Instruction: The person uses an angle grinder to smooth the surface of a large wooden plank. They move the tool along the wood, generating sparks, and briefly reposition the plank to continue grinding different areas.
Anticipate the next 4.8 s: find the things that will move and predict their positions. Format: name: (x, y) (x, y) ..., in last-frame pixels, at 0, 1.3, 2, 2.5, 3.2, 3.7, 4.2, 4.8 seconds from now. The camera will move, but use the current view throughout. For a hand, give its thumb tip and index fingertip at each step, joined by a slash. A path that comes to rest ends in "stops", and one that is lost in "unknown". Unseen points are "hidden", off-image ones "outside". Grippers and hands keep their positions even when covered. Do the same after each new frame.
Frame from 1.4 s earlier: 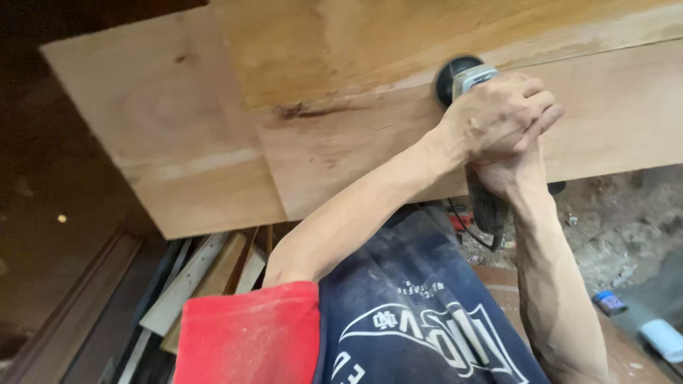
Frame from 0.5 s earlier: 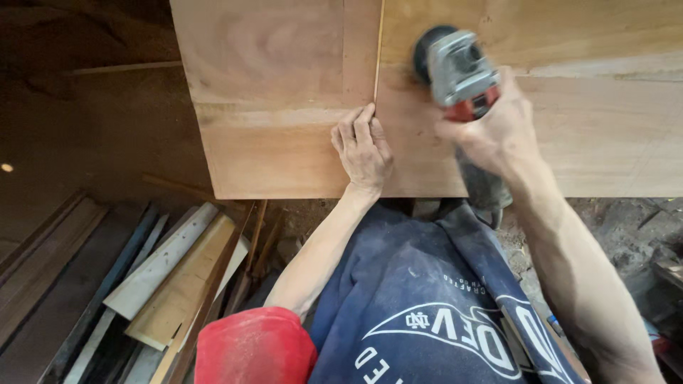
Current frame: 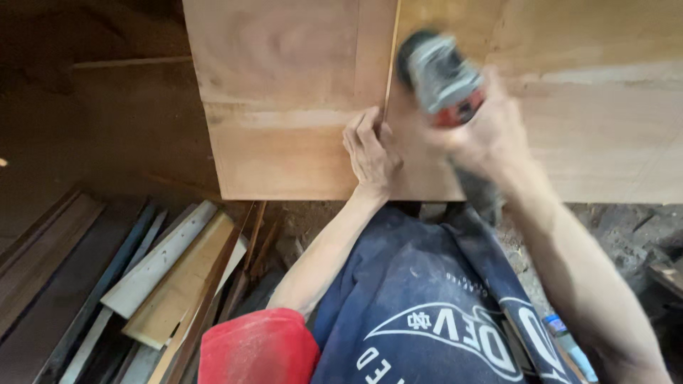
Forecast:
grey and red angle grinder: (457, 115) (571, 17) (524, 120) (556, 119) (423, 183) (399, 201) (528, 169) (525, 180)
left hand: (385, 122)/(375, 108) (403, 124)/(378, 108) (405, 123)/(381, 106) (406, 125)/(383, 106) (472, 220)/(429, 171) (442, 225)/(404, 185) (537, 229)/(509, 170) (535, 244)/(505, 173)
right hand: (427, 121)/(462, 79) (539, 25)/outside (497, 126)/(538, 75) (519, 131)/(536, 102) (462, 170)/(451, 122) (460, 131)/(512, 79) (548, 189)/(533, 160) (546, 174)/(522, 174)

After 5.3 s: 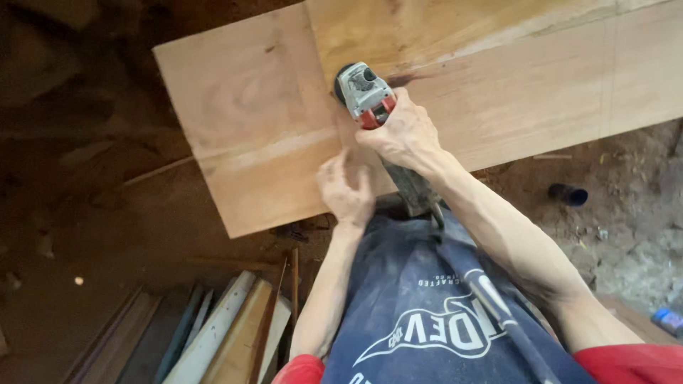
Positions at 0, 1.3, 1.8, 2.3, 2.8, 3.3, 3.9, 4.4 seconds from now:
grey and red angle grinder: (382, 126) (371, 98) (430, 7) outside outside (364, 47) (580, 41) (413, 99)
left hand: (367, 164)/(344, 146) (345, 128)/(323, 118) (352, 105)/(318, 97) (353, 108)/(322, 98) (355, 107)/(323, 95) (358, 109)/(325, 94) (360, 108)/(329, 89) (335, 120)/(312, 110)
right hand: (363, 136)/(391, 101) (351, 113)/(375, 74) (402, 21)/outside (376, 5)/outside outside (348, 61)/(375, 22) (550, 36)/(577, 15) (407, 113)/(424, 78)

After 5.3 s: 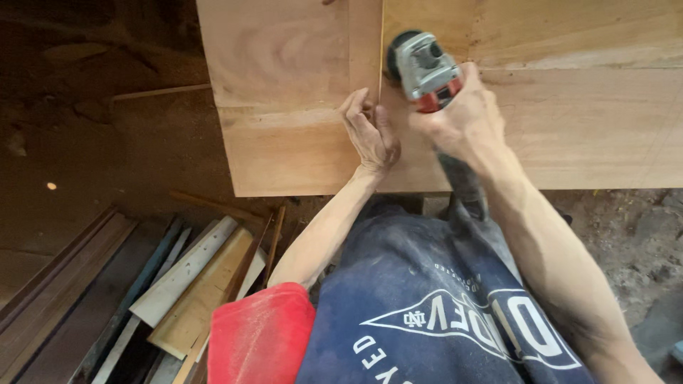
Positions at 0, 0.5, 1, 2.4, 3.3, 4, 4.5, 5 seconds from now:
grey and red angle grinder: (440, 109) (523, 120) (553, 113) (534, 81) (458, 106) (435, 129) (444, 155) (585, 113)
left hand: (379, 107)/(363, 90) (392, 107)/(368, 89) (395, 105)/(372, 87) (396, 106)/(373, 85) (384, 103)/(369, 85) (343, 119)/(333, 106) (343, 152)/(332, 141) (425, 142)/(413, 131)
right hand: (413, 117)/(451, 80) (497, 124)/(536, 100) (519, 120)/(560, 98) (497, 83)/(535, 55) (446, 112)/(480, 84) (422, 148)/(456, 111) (430, 168)/(467, 134) (568, 109)/(599, 94)

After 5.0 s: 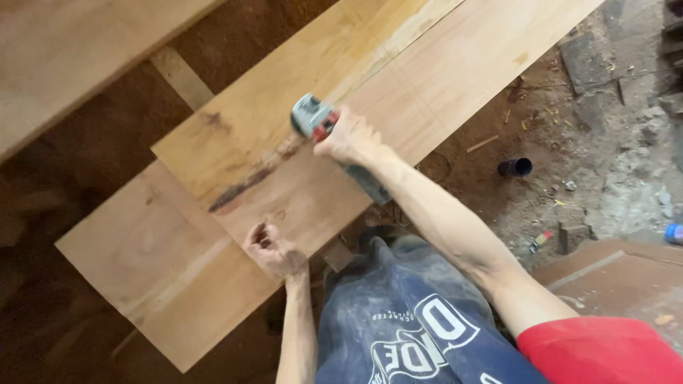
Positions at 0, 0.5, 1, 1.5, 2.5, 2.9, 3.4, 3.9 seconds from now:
grey and red angle grinder: (333, 139) (348, 128) (330, 135) (243, 190) (249, 109) (291, 181) (403, 181) (562, 186)
left hand: (268, 227)/(259, 226) (271, 219)/(259, 219) (278, 205)/(264, 204) (270, 223)/(253, 224) (275, 223)/(263, 224) (289, 214)/(279, 214) (442, 221)/(392, 186) (575, 238)/(538, 184)
right hand: (314, 147)/(334, 123) (333, 140)/(345, 114) (319, 153)/(317, 122) (239, 218)/(239, 185) (240, 134)/(237, 104) (287, 196)/(292, 161) (414, 164)/(392, 153) (577, 184)/(540, 171)

